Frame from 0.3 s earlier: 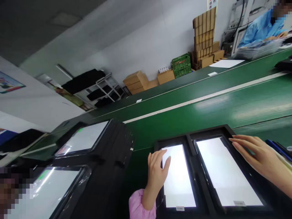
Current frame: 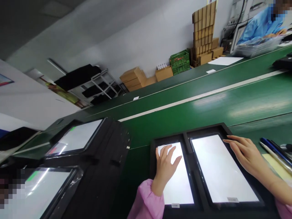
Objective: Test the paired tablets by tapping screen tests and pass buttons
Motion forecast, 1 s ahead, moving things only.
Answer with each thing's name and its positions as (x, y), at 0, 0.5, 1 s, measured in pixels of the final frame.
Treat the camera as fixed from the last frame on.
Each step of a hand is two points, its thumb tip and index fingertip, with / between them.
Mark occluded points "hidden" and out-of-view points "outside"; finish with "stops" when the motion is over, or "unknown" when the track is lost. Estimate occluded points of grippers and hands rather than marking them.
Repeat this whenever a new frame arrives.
left hand: (175, 153)/(175, 148) (178, 157)/(177, 153) (180, 158)/(179, 155)
right hand: (228, 143)/(220, 140) (230, 145)/(222, 146) (230, 146)/(221, 145)

